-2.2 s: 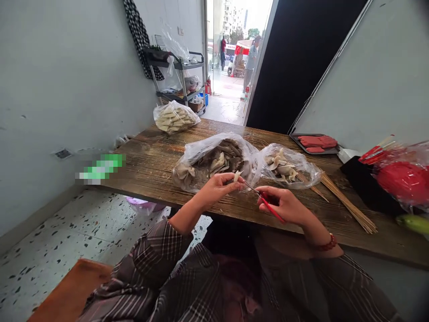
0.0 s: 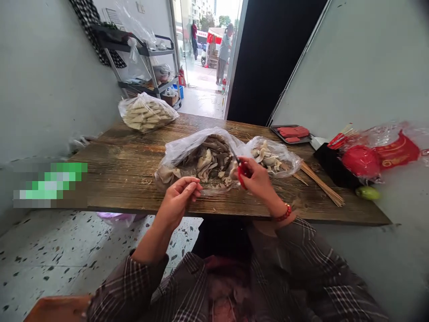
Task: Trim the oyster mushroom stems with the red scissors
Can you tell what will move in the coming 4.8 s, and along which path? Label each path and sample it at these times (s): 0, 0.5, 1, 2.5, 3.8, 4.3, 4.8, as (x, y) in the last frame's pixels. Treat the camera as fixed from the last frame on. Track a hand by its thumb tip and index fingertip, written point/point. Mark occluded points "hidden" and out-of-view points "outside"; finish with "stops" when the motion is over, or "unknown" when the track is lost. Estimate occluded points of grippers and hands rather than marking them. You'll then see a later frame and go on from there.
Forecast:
red scissors: (241, 169) (281, 152) (246, 166) (206, 195) (243, 190) (269, 185) (310, 159)
grey-capped oyster mushroom: (168, 174) (169, 176) (170, 178) (184, 178) (199, 163) (262, 144) hidden
left hand: (200, 184)/(200, 183) (173, 172)/(171, 171) (175, 179)/(170, 171) (178, 173)/(178, 171) (203, 161)/(199, 157) (266, 146)/(265, 139) (249, 145)/(247, 141)
right hand: (235, 174)/(235, 160) (277, 154)/(280, 145) (238, 168)/(241, 154) (200, 183)/(191, 193) (244, 185)/(234, 186) (274, 179)/(259, 178) (298, 160)/(305, 154)

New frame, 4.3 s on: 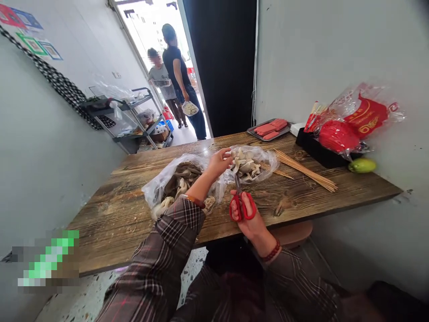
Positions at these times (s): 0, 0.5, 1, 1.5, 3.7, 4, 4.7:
red scissors: (241, 199) (282, 156) (268, 152) (269, 142) (288, 154) (242, 201) (237, 205)
smaller clear plastic bag of mushroom pieces: (251, 164) (246, 164) (246, 167) (237, 159) (251, 167) (246, 167) (246, 167)
small pale oyster mushroom: hidden hidden hidden hidden hidden (170, 207) (137, 215)
left hand: (234, 158)/(232, 152) (225, 160)/(223, 156) (224, 165)/(223, 164) (206, 148)/(207, 149) (183, 205)/(186, 199) (173, 208)/(168, 203) (132, 216)/(136, 211)
right hand: (242, 192)/(231, 194) (269, 161)/(277, 151) (265, 157)/(268, 149) (262, 143)/(266, 137) (273, 155)/(286, 143) (232, 201)/(237, 186) (227, 209)/(233, 195)

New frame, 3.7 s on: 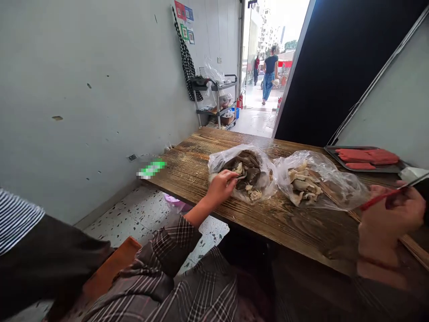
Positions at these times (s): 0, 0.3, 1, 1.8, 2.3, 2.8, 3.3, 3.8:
red scissors: (389, 194) (293, 209) (283, 209) (228, 173) (256, 170) (244, 179) (237, 186) (254, 177)
small pale oyster mushroom: hidden (222, 175) (204, 168) (223, 180) hidden hidden hidden hidden
large oyster mushroom: hidden hidden hidden hidden (236, 177) (222, 176) (217, 177) (204, 177)
left hand: (236, 179)/(239, 177) (225, 178)/(222, 172) (202, 167)/(204, 165) (224, 180)/(224, 180) (211, 173)/(213, 171) (231, 182)/(229, 175) (223, 183)/(221, 179) (211, 180)/(213, 177)
right hand: (362, 184)/(394, 179) (283, 202)/(292, 192) (272, 206)/(282, 198) (224, 181)/(224, 169) (245, 173)/(254, 167) (232, 181)/(244, 174) (227, 186)/(237, 179) (246, 179)/(253, 170)

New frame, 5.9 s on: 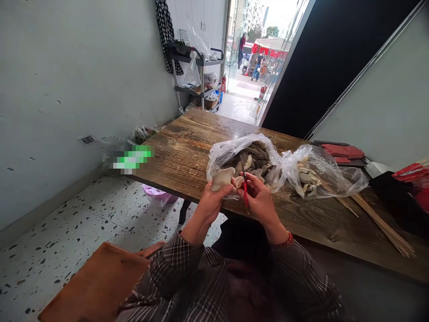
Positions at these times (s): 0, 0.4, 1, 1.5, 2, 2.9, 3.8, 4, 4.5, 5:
red scissors: (245, 188) (263, 182) (252, 184) (257, 184) (259, 171) (252, 205) (257, 198) (264, 195) stops
large oyster mushroom: (223, 178) (221, 177) hidden hidden hidden hidden (229, 191) stops
small oyster mushroom piece: (238, 182) (254, 175) (242, 181) (241, 189) (238, 182) (233, 175) (227, 177) (212, 179) hidden hidden
left hand: (235, 186)/(232, 177) (232, 182)/(230, 176) (234, 179)/(233, 168) (244, 190)/(236, 189) (235, 183)/(232, 182) (233, 179)/(229, 179) (229, 180)/(226, 179) (214, 171)/(214, 176) (225, 188)/(221, 189) (227, 194)/(220, 194)
right hand: (236, 190)/(241, 174) (254, 179)/(258, 171) (246, 188)/(249, 173) (244, 189)/(249, 174) (253, 172)/(260, 159) (243, 204)/(235, 199) (249, 196)/(243, 193) (259, 193)/(253, 189) stops

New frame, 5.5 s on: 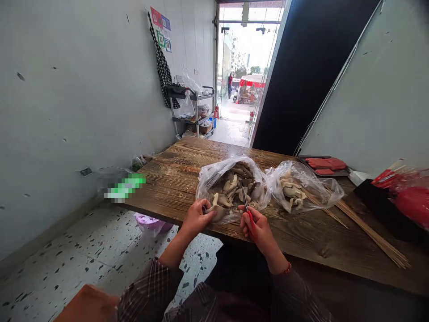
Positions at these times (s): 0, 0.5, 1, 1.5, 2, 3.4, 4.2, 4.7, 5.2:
red scissors: (248, 215) (245, 219) (231, 224) (231, 214) (231, 203) (240, 200) (257, 197) (285, 199) (324, 183)
large oyster mushroom: (216, 210) (206, 205) (201, 210) (196, 207) (210, 209) (229, 209) (225, 204) (265, 186) (297, 178)
left hand: (215, 212)/(208, 214) (211, 204)/(208, 201) (211, 212)/(209, 209) (208, 208)/(206, 205) (221, 209)/(218, 207) (231, 207)/(225, 213) (231, 209)/(226, 213) (269, 185)/(264, 189) (297, 172)/(292, 172)
right hand: (243, 214)/(238, 210) (236, 222)/(233, 214) (221, 225)/(218, 215) (221, 216)/(221, 212) (219, 211)/(224, 197) (231, 208)/(232, 196) (247, 204)/(247, 192) (277, 199)/(277, 190) (313, 180)/(317, 175)

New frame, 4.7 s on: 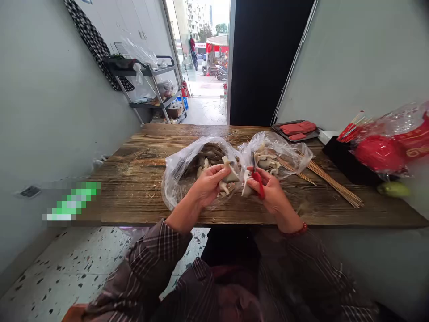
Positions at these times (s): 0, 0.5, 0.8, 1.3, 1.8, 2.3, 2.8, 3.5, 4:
red scissors: (257, 177) (293, 152) (297, 159) (256, 193) (252, 198) (232, 224) (219, 225) (218, 211) (224, 201)
large oyster mushroom: (229, 171) (265, 153) hidden hidden hidden hidden hidden hidden hidden
white-stemmed oyster mushroom: hidden hidden hidden hidden (197, 198) (187, 193) (190, 204) (187, 202) (209, 208)
left hand: (235, 168)/(233, 172) (266, 146)/(262, 146) (231, 147)/(230, 147) (198, 184)/(198, 183) (201, 201)/(200, 198) (189, 197)/(190, 195) (194, 207)/(194, 204) (189, 205)/(191, 202) (198, 216)/(205, 199)
right hand: (248, 179)/(249, 169) (283, 151)/(288, 144) (285, 159)/(289, 153) (246, 195)/(247, 186) (242, 199)/(244, 188) (220, 228)/(217, 216) (204, 228)/(204, 220) (206, 214)/(209, 204) (211, 208)/(217, 190)

